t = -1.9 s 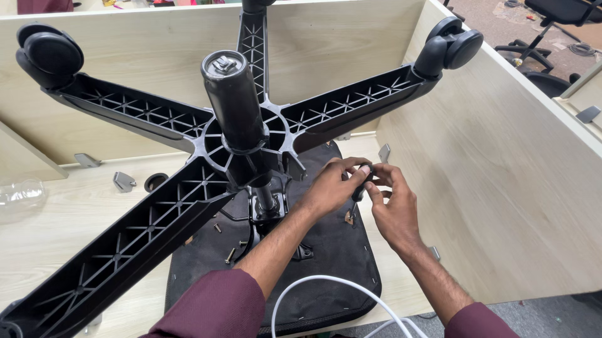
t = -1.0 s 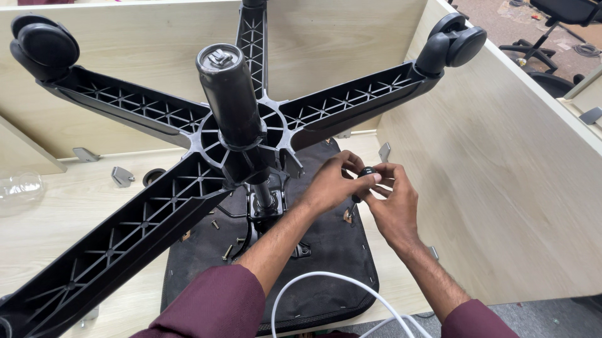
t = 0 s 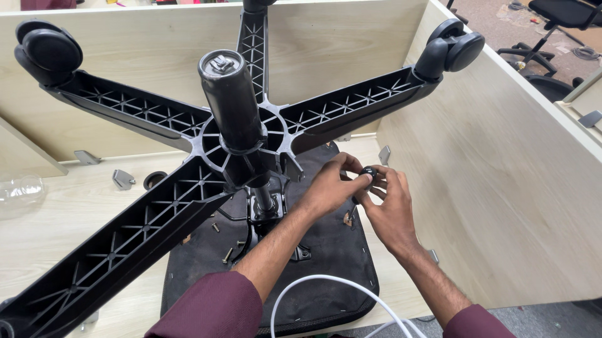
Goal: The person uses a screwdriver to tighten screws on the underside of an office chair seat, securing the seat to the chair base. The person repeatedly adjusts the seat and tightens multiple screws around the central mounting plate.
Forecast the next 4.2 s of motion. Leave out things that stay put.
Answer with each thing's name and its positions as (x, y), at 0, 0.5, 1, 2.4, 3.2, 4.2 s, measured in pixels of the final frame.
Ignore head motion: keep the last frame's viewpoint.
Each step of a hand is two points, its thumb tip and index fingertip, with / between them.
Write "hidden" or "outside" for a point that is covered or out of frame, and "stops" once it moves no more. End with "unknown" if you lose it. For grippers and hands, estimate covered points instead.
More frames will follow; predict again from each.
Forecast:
right hand: (358, 190)/(374, 171) (363, 191)/(373, 173) (362, 190)/(380, 170) (370, 183)/(380, 167) (369, 186)/(377, 170) (363, 186)/(376, 173)

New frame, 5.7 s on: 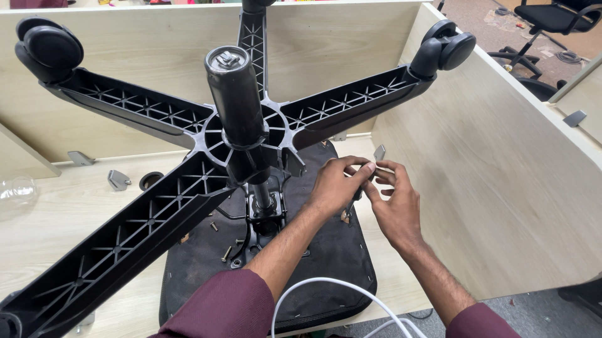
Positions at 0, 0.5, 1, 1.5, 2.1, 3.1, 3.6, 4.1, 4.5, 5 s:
left hand: (372, 166)/(367, 164) (372, 169)/(366, 167) (371, 170)/(362, 166) (369, 171)/(362, 167) (367, 167)/(361, 162) (365, 167)/(358, 166) (368, 171)/(357, 164) (375, 174)/(354, 170) (372, 175)/(354, 176) (374, 182)/(353, 174)

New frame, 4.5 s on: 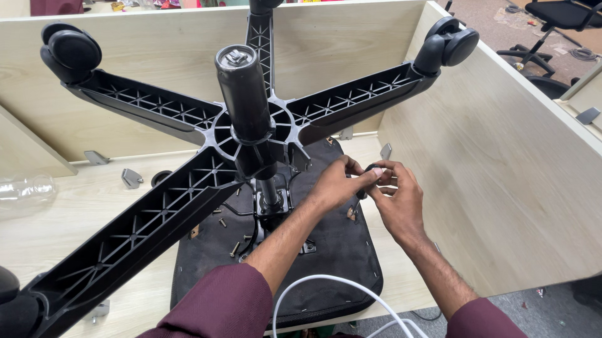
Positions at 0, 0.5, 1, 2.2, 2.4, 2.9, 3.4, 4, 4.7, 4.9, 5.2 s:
left hand: (375, 172)/(358, 173) (377, 179)/(357, 172) (377, 172)/(352, 161) (376, 172)/(358, 155) (374, 164)/(367, 158) (374, 166)/(362, 160) (376, 164)/(371, 164) (374, 161)/(367, 158) (386, 168)/(365, 164) (372, 156)/(365, 146) (381, 165)/(364, 158)
right hand: (366, 182)/(376, 165) (369, 183)/(378, 164) (364, 184)/(379, 164) (370, 181)/(381, 165) (374, 179)/(380, 162) (377, 178)/(383, 162) (366, 184)/(382, 169) (365, 177)/(385, 166) (365, 180)/(376, 163) (367, 175)/(383, 156) (367, 175)/(385, 155)

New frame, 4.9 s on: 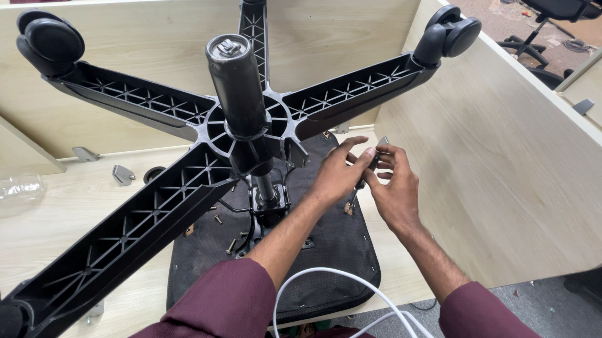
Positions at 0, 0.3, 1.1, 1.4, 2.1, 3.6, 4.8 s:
left hand: (369, 151)/(361, 141) (378, 160)/(361, 153) (378, 161)/(370, 152) (380, 157)/(371, 149) (377, 157)/(371, 150) (379, 152)/(373, 149) (379, 154)/(367, 148)

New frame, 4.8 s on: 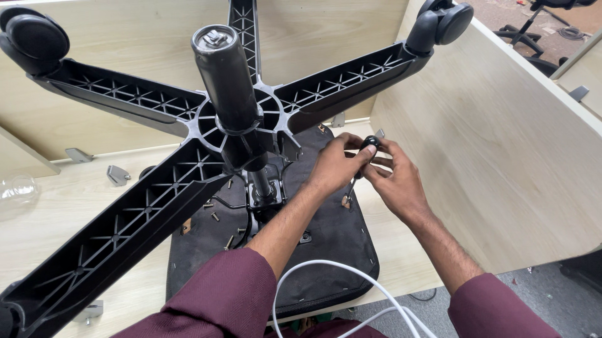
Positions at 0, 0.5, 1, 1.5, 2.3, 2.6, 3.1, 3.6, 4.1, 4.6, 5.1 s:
metal screw: hidden hidden hidden hidden hidden hidden hidden hidden hidden (337, 204) (314, 204)
left hand: (372, 146)/(361, 140) (380, 158)/(367, 146) (380, 159)/(367, 147) (380, 157)/(367, 146) (381, 157)/(368, 147) (379, 156)/(368, 146) (378, 151)/(361, 140) (370, 153)/(365, 136) (383, 158)/(357, 156) (373, 157)/(364, 158) (328, 148)/(329, 160)
right hand: (367, 166)/(377, 142) (368, 164)/(375, 149) (369, 164)/(375, 149) (370, 163)/(375, 149) (372, 163)/(375, 149) (370, 162)/(374, 148) (365, 164)/(372, 148) (363, 165)/(377, 149) (367, 168)/(373, 151) (357, 176)/(365, 163) (365, 162)/(374, 149)

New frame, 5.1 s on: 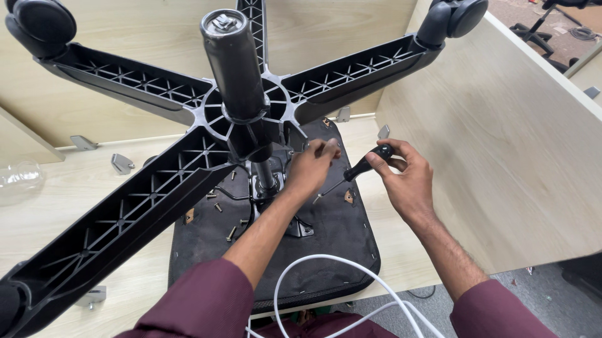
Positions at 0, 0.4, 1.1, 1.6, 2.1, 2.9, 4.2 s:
black-handled screwdriver: (356, 170) (346, 166) (356, 220) (359, 240) (346, 251) (309, 231) (302, 225)
black wheeled chair base with gas lift and mounting plate: (246, 113) (246, 113) (246, 113) (246, 113) (251, 116) (251, 121) (258, 127)
left hand: (334, 142)/(335, 154) (307, 214)/(311, 223) (240, 263)/(241, 270) (209, 253)/(198, 242) (175, 239)/(172, 222) (157, 251)/(140, 224) (238, 253)/(233, 237)
right hand: (371, 157)/(381, 144) (373, 149)/(379, 143) (382, 189)/(378, 198) (355, 198)/(351, 209) (310, 230)/(318, 216) (300, 241)/(305, 233) (289, 228)/(298, 233)

